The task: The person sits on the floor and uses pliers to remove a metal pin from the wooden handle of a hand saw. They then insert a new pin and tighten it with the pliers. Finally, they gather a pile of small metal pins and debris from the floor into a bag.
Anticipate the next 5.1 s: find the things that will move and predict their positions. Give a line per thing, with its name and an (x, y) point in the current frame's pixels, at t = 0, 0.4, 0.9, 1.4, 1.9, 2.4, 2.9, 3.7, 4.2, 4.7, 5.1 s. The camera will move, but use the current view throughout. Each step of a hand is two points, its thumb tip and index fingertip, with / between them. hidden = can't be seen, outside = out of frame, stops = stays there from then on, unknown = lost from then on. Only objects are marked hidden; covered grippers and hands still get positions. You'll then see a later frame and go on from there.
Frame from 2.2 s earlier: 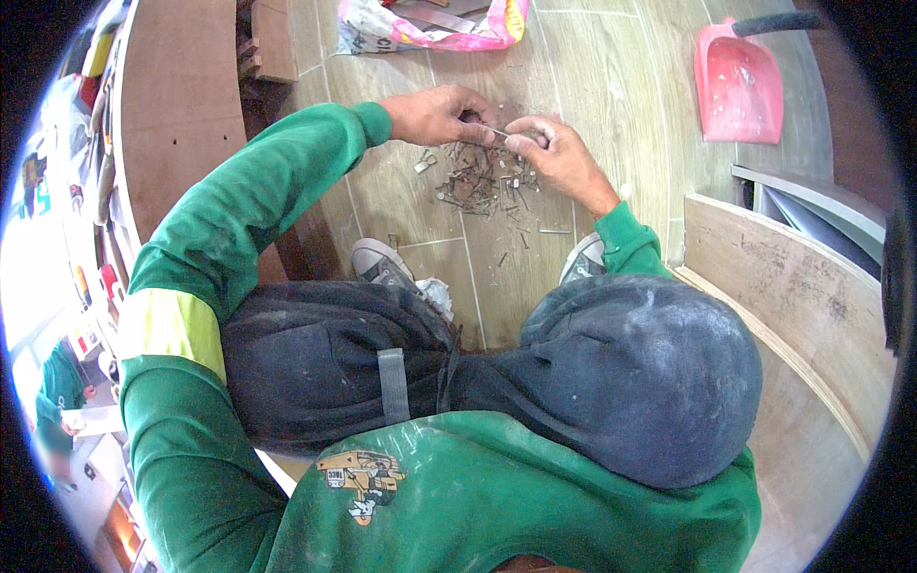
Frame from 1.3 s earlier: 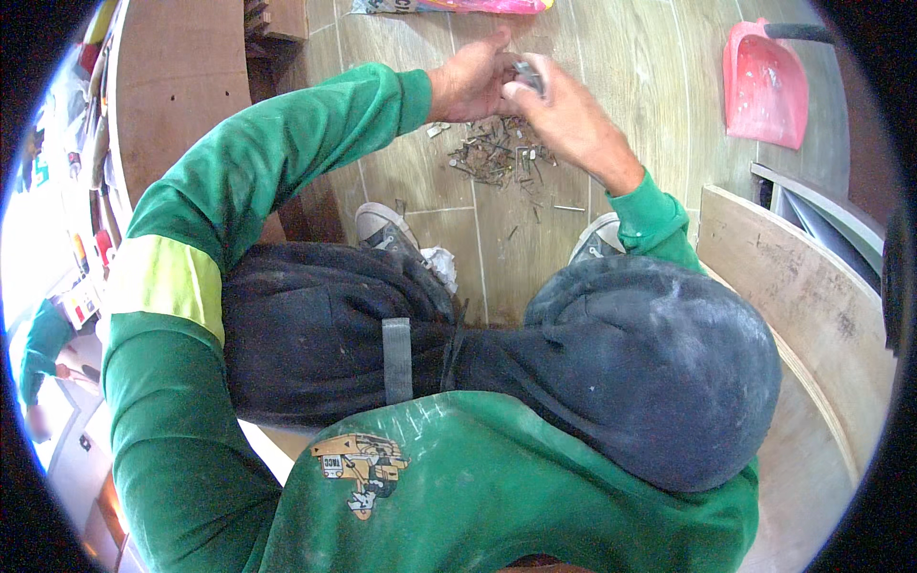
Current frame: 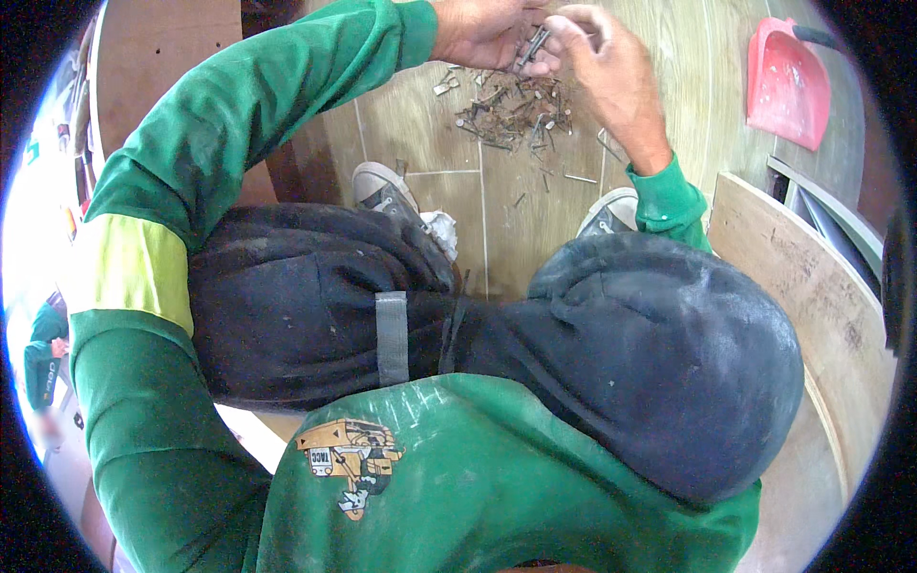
bunch of dark metal nails: (532, 46) (440, 27) (434, 36) (428, 45) (461, 42) (461, 41) (453, 42) (505, 44) (528, 45) hidden hidden
long silver nail: (580, 179) (573, 178) (594, 169) (615, 160) (635, 151) (629, 126) (641, 120) (635, 95) (522, 73) hidden hidden
left hand: outside/(581, 31) (501, 12)/(479, 25) (486, 62)/(461, 68) (483, 49)/(463, 63) (504, 32)/(495, 52) (501, 30)/(486, 48) (499, 26)/(490, 45) (528, 0)/(533, 35) (560, 28)/(571, 53) outside outside
right hand: (553, 22)/(556, 22) (580, 180)/(586, 166) (566, 119)/(566, 103) (624, 98)/(623, 90) (621, 150)/(628, 148) (617, 125)/(619, 126) (617, 107)/(623, 111) (640, 74)/(633, 83) (566, 45)/(585, 12) (602, 103)/(604, 85) (607, 111)/(610, 94)

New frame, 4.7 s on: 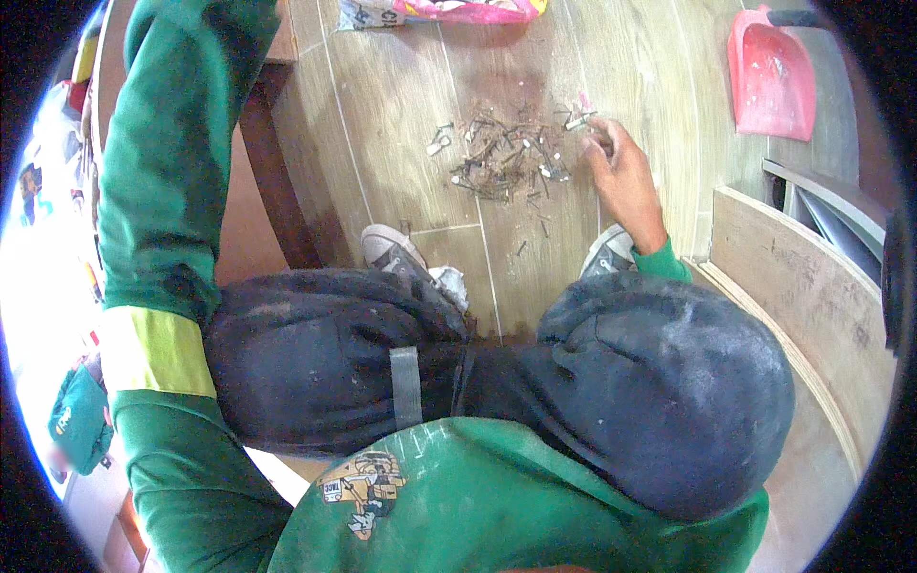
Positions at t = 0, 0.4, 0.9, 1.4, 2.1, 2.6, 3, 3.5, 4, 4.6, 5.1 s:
left hand: outside outside (470, 127)/(464, 99) (463, 123)/(467, 110) (467, 115)/(478, 96) (477, 116)/(482, 104) (459, 90)/(458, 95) (473, 119)/(475, 104) (457, 103)/(458, 92) (460, 103)/(458, 101) (464, 104)/(467, 97)
right hand: (589, 143)/(590, 123) (595, 150)/(597, 132) (534, 127)/(524, 110) (527, 129)/(512, 114) (551, 124)/(555, 111) (545, 134)/(530, 114) (532, 138)/(517, 122) (506, 140)/(488, 125) (539, 116)/(539, 108) (506, 108)/(499, 93) (525, 110)/(517, 91)

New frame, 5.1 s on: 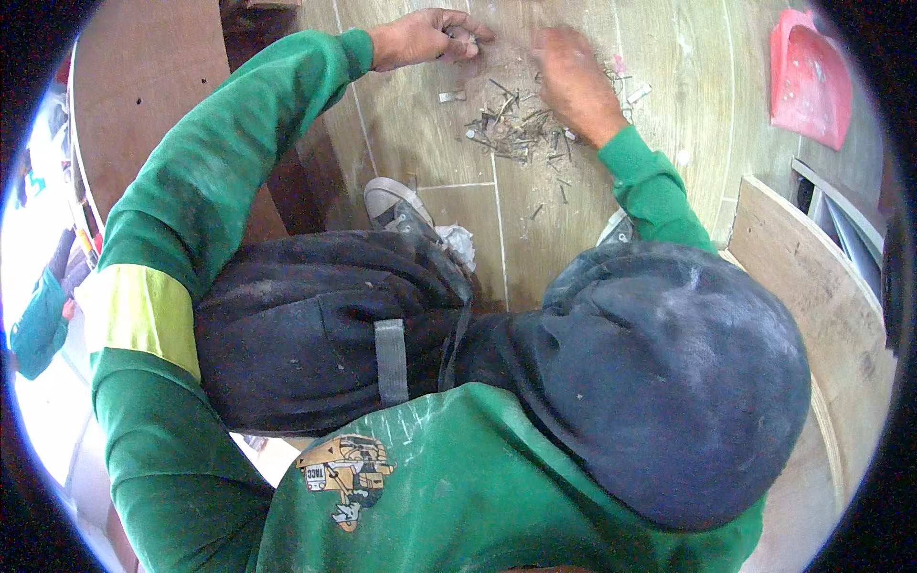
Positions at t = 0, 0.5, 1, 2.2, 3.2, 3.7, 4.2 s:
small bunch of metal nails: (456, 34) (464, 32) (472, 30) (498, 51) (491, 33) (510, 41) hidden
left hand: (480, 55)/(483, 47) (495, 43)/(493, 45) (492, 43)/(507, 31) (518, 24)/(525, 40) (515, 8)/(520, 29) (536, 14)/(544, 38) (596, 52)/(594, 57)
right hand: (547, 65)/(539, 44) (594, 52)/(589, 53) (610, 61)/(601, 58) (575, 6)/outside (592, 69)/(588, 59) (640, 69)/(633, 60) (606, 68)/(601, 59)

